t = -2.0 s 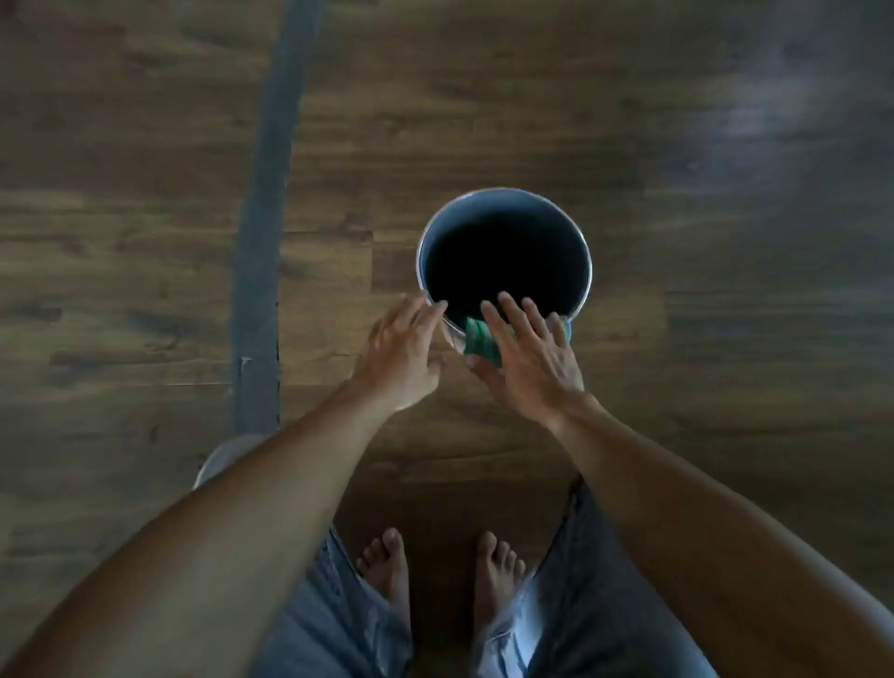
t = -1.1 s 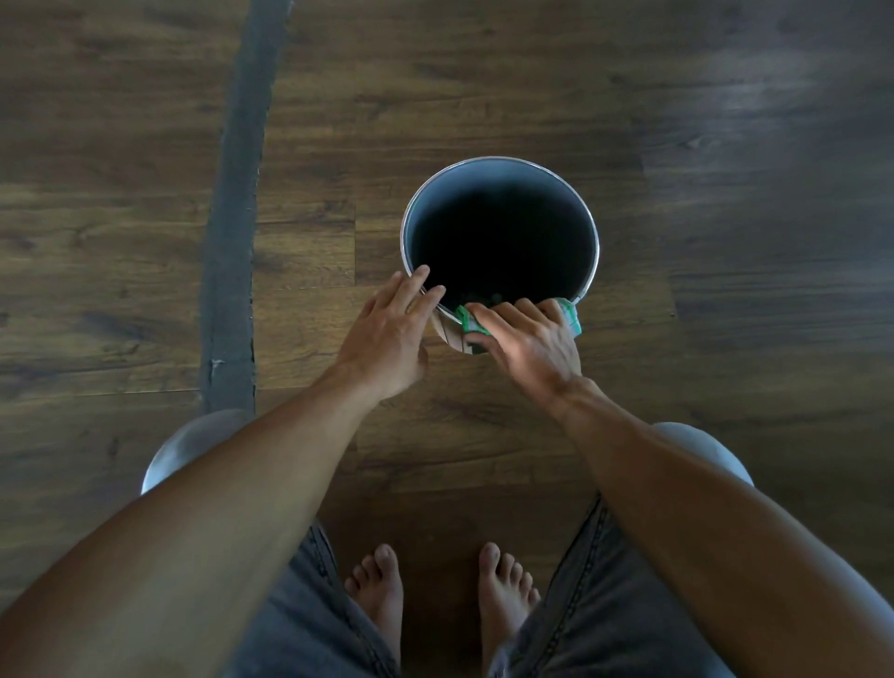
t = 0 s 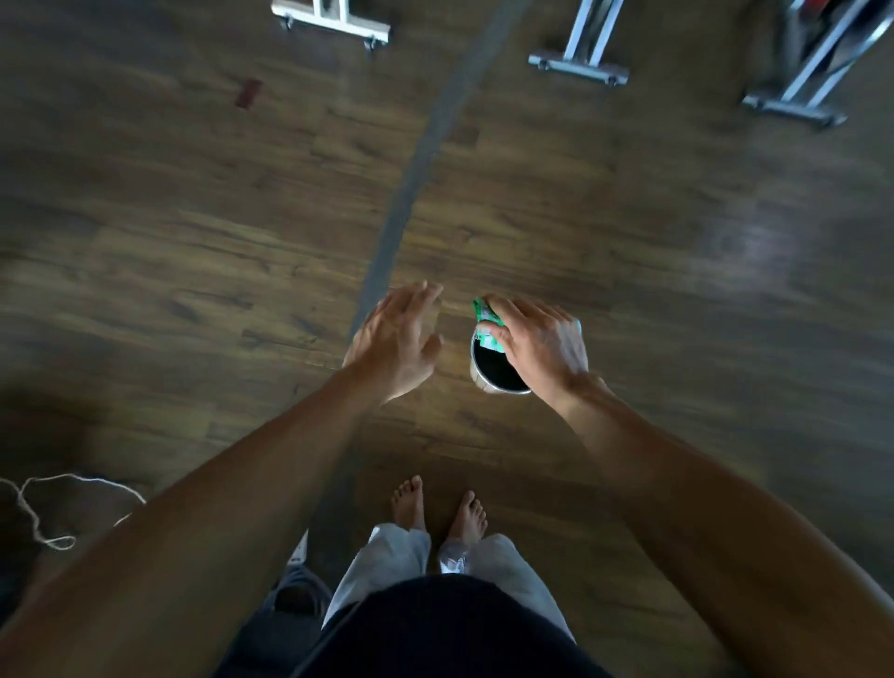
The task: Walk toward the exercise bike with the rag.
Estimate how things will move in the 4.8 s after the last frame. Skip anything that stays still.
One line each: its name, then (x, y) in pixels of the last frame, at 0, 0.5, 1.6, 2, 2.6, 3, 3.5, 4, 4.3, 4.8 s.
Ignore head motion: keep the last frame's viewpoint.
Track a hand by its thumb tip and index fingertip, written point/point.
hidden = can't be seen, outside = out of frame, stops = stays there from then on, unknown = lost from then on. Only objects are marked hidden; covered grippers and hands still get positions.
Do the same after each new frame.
green rag: (500, 326) (359, 267) (133, 27) outside outside outside outside outside outside outside
left hand: (440, 334)/(436, 279) (309, 289)/(298, 235) (83, 47)/(79, 40) outside outside outside outside outside outside outside
right hand: (482, 318)/(492, 304) (342, 253)/(359, 248) (113, 18)/(140, 35) outside outside outside outside outside outside outside

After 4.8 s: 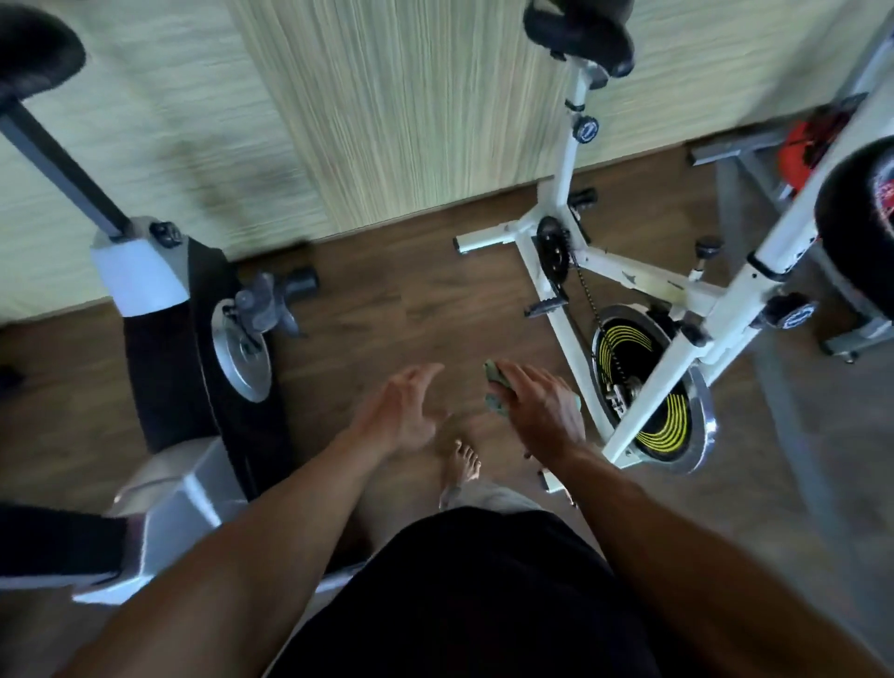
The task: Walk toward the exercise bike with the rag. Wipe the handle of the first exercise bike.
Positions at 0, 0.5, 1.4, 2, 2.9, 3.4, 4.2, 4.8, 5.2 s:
green rag: (503, 387) (565, 287) (737, 243) outside outside outside outside outside outside
left hand: (443, 412)/(437, 364) (532, 278)/(540, 249) (706, 190)/(779, 179) outside outside outside outside outside outside
right hand: (491, 384)/(497, 369) (561, 274)/(576, 272) (739, 219)/(790, 243) outside outside outside outside outside outside

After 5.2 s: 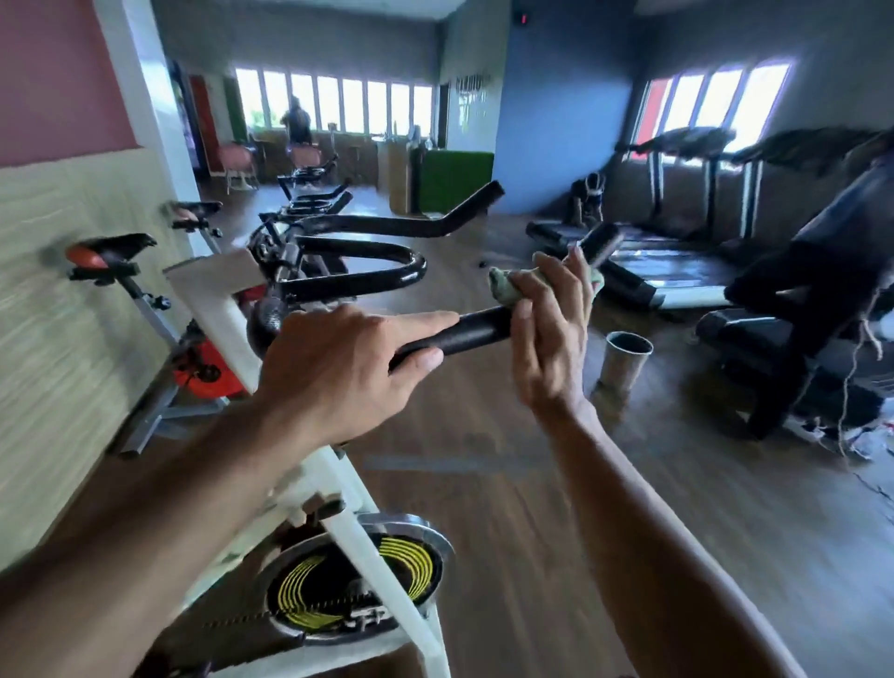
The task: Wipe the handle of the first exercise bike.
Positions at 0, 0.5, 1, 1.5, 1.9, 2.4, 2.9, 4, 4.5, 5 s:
green rag: (538, 284) (547, 273) (567, 265) (561, 267) (585, 249) (562, 262) (535, 285) (503, 298) (443, 302) (379, 328)
left hand: (445, 343)/(462, 304) (442, 377)/(477, 348) (440, 372)/(478, 347) (438, 378)/(476, 357) (442, 374)/(479, 349) (441, 372)/(476, 348) (440, 371)/(472, 341) (354, 387)/(370, 326) (298, 390)/(318, 318) (291, 380)/(312, 319)
right hand: (527, 292)/(513, 279) (546, 293)/(544, 260) (563, 283)/(569, 240) (559, 282)/(572, 243) (583, 262)/(595, 224) (558, 279)/(565, 236) (545, 298)/(521, 287) (469, 298)/(462, 297) (397, 307)/(395, 309) (340, 329)/(351, 325)

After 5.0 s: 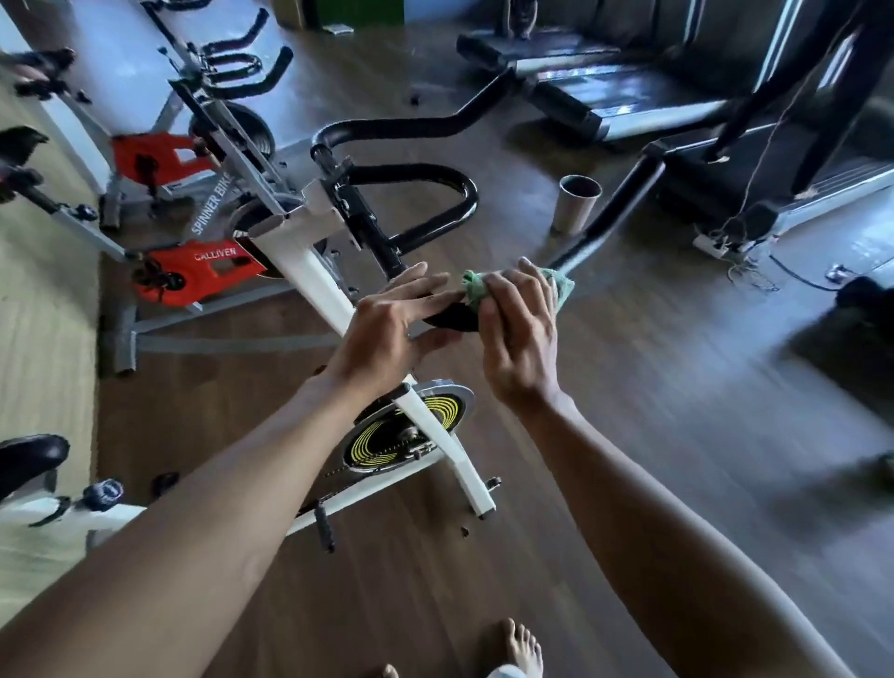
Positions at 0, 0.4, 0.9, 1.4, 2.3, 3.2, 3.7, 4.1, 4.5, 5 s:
green rag: (514, 288) (498, 294) (496, 288) (530, 262) (541, 285) (581, 252) (581, 248) (577, 261) (546, 265) (543, 258)
left hand: (451, 333)/(452, 284) (437, 331)/(440, 283) (446, 333)/(447, 285) (463, 328)/(464, 288) (465, 355)/(478, 316) (472, 351)/(479, 306) (473, 348)/(480, 310) (474, 348)/(479, 309) (472, 335)/(475, 301) (468, 325)/(470, 297)
right hand: (489, 294)/(482, 284) (481, 302)/(475, 288) (491, 292)/(481, 280) (544, 283)/(534, 257) (546, 308)/(551, 269) (587, 276)/(580, 239) (591, 270)/(584, 234) (588, 284)/(575, 245) (566, 283)/(543, 257) (536, 258)/(520, 254)

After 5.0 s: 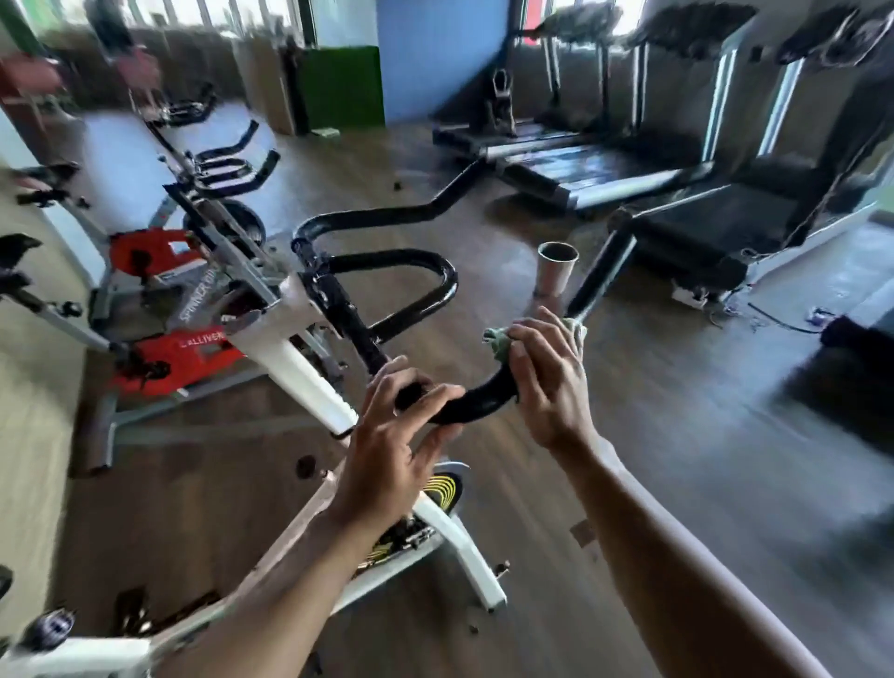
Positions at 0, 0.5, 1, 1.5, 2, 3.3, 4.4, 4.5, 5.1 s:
green rag: (528, 338) (491, 363) (530, 361) (522, 377) (487, 394) (462, 392) (434, 409) (438, 414) (442, 403)
left hand: (455, 417)/(455, 386) (476, 398)/(442, 353) (560, 352)/(515, 333) (537, 366)/(520, 336) (501, 374)/(492, 352) (477, 378)/(448, 360) (447, 430)/(417, 378) (454, 428)/(431, 383) (459, 412)/(443, 380)
right hand: (521, 340)/(504, 335) (486, 368)/(468, 356) (564, 338)/(538, 323) (555, 343)/(538, 328) (547, 346)/(526, 338) (537, 354)/(508, 347) (516, 403)/(508, 380) (515, 403)/(507, 376) (506, 386)/(491, 354)

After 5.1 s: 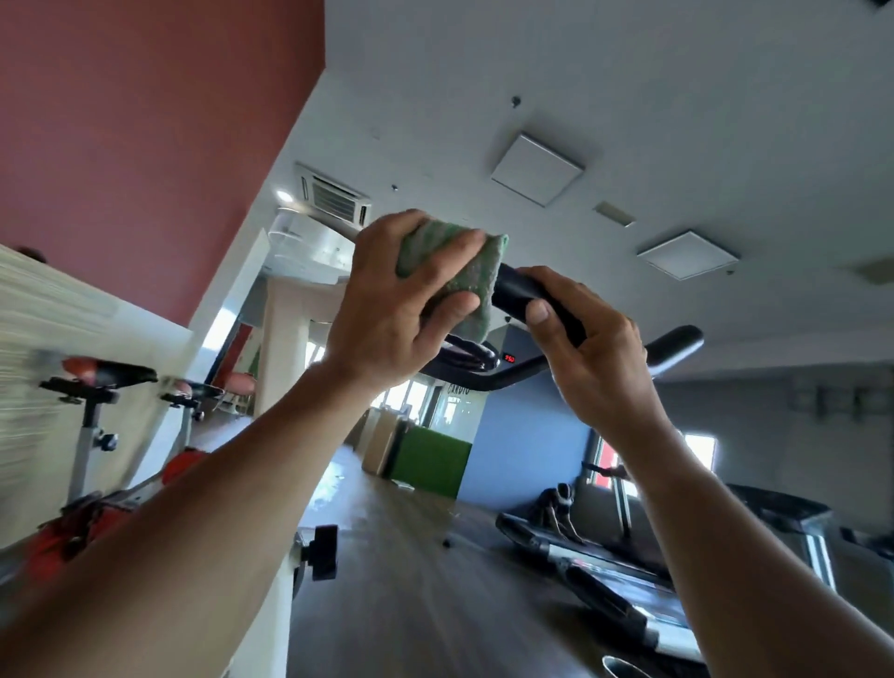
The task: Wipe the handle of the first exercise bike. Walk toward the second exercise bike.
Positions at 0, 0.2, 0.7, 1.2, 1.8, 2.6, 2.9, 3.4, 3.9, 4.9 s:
green rag: (451, 268) (431, 268) (429, 273) (454, 274) (488, 276) (492, 244) (544, 345) outside outside (747, 663)
left hand: (469, 273)/(466, 219) (438, 263)/(437, 220) (430, 260)/(430, 227) (477, 258)/(471, 230) (515, 264)/(500, 259) (522, 250)/(493, 257) (594, 339)/(537, 368) outside outside (771, 653)/outside
right hand: (534, 298)/(524, 270) (535, 297)/(522, 269) (539, 293)/(521, 268) (538, 293)/(520, 265) (533, 309)/(522, 285) (569, 307)/(534, 303) (650, 423)/(592, 388) unknown

